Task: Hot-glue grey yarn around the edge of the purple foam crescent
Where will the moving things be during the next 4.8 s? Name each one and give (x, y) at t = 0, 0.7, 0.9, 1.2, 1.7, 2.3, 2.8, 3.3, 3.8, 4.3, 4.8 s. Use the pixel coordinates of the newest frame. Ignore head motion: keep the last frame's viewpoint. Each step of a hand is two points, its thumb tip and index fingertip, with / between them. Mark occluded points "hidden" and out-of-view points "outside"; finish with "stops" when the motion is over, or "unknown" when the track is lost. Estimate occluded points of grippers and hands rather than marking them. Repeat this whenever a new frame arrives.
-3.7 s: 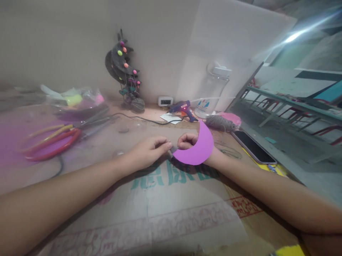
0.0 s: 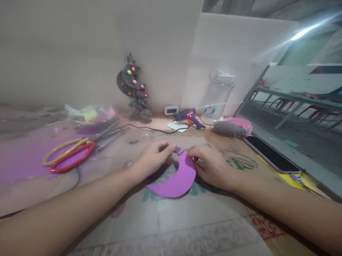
purple foam crescent: (182, 181) (181, 174) (182, 174) (182, 176) (181, 175) (179, 177) stops
blue hot glue gun: (189, 117) (189, 117) (189, 117) (189, 116) (196, 112) (214, 152) (209, 156) (209, 156) (208, 157) (208, 156) (209, 154)
right hand: (193, 159)/(189, 159) (204, 135)/(198, 133) (204, 125)/(203, 120) (191, 122)/(192, 117) (193, 121)/(193, 122) (204, 159)/(207, 160) (200, 162)/(208, 163) (199, 161)/(203, 161) (198, 162)/(206, 163) (199, 161)/(206, 163) (200, 159)/(206, 161)

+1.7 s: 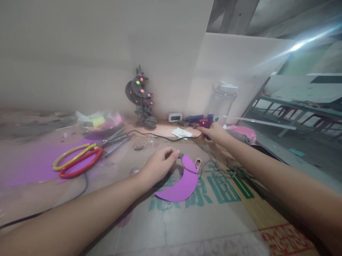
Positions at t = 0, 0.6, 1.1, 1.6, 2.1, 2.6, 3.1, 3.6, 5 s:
blue hot glue gun: (201, 122) (221, 164) (216, 167) (215, 167) (215, 168) (215, 167) (215, 165) (216, 164) (230, 141)
right hand: (197, 129)/(197, 131) (210, 169)/(212, 169) (206, 172)/(214, 172) (204, 170)/(208, 171) (203, 171)/(212, 173) (205, 171)/(211, 173) (205, 168)/(211, 170) (205, 167)/(208, 168) (220, 144)/(217, 155)

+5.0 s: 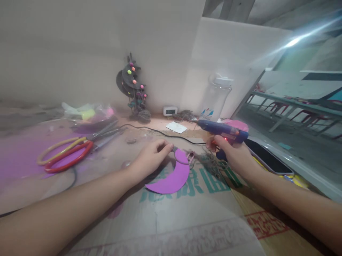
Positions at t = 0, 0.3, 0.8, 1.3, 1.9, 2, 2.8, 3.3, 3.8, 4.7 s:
purple foam crescent: (177, 178) (178, 178) (178, 179) (178, 179) (177, 179) (177, 179) (179, 186) (179, 186) (180, 191) (180, 189)
blue hot glue gun: (222, 132) (197, 115) (186, 117) stops
left hand: (173, 145)/(170, 154) (174, 145)/(170, 155) (174, 145)/(170, 154) (175, 144)/(170, 155) (173, 144)/(170, 154) (173, 145)/(170, 155) (178, 150)/(174, 160) stops
right hand: (213, 136)/(209, 147) (193, 121)/(195, 121) (185, 121)/(187, 122) (193, 130)/(192, 125) (187, 161)/(186, 153) (189, 159)/(188, 157) (192, 149)/(193, 155) (189, 148)/(191, 154) (188, 148)/(189, 153) (186, 157)/(181, 144)

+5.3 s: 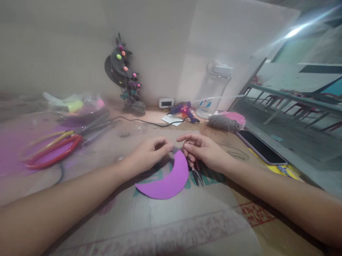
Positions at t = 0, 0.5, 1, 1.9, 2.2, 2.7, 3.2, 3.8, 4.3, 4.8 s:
purple foam crescent: (176, 182) (177, 186) (177, 189) (180, 166) (180, 168) (180, 168) (182, 171) (180, 168) (178, 172) (179, 178)
left hand: (174, 144)/(169, 155) (176, 147)/(170, 157) (176, 148)/(171, 158) (171, 139)/(171, 133) (170, 140)/(172, 135) (168, 136)/(172, 135) (169, 141)/(170, 137) (169, 137)/(169, 136) (170, 137)/(166, 146) (174, 142)/(170, 152)
right hand: (182, 145)/(178, 142) (180, 148)/(181, 150) (180, 147)/(182, 149) (182, 143)/(188, 154) (181, 144)/(188, 155) (181, 144)/(188, 155) (182, 143)/(190, 156) (182, 143)/(189, 155) (186, 140)/(188, 144) (182, 145)/(178, 137)

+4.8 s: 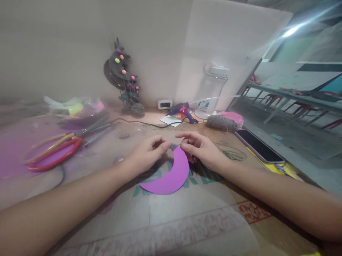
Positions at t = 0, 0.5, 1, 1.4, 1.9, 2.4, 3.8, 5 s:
purple foam crescent: (177, 178) (178, 182) (179, 186) (180, 186) (176, 157) (183, 143) (185, 130) (187, 130)
grey yarn skein: (221, 123) (221, 123) (221, 123) (221, 123) (221, 123) (221, 123) (219, 121) (206, 118)
left hand: (172, 142)/(168, 152) (173, 146)/(168, 155) (175, 148)/(168, 156) (175, 147)/(168, 156) (163, 132)/(162, 139) (165, 134)/(166, 146) (166, 135)/(160, 146) (166, 135)/(163, 145)
right hand: (180, 146)/(177, 138) (179, 146)/(182, 149) (178, 145)/(182, 149) (178, 146)/(183, 153) (179, 150)/(181, 149) (191, 145)/(188, 148) (218, 131)/(225, 131) (227, 111)/(225, 119)

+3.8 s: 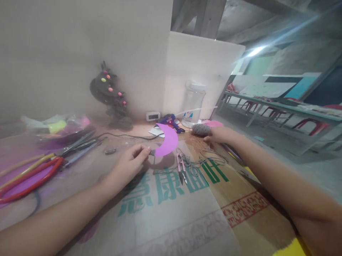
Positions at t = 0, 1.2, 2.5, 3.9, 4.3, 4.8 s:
purple foam crescent: (169, 142) (171, 142) (175, 153) (169, 150) stops
blue hot glue gun: (169, 121) (169, 121) (166, 122) (184, 161) stops
grey yarn skein: (202, 130) (189, 128) stops
right hand: (203, 139)/(209, 138) (199, 125)/(201, 131) (169, 128)/(169, 125) (179, 168)/(184, 166) stops

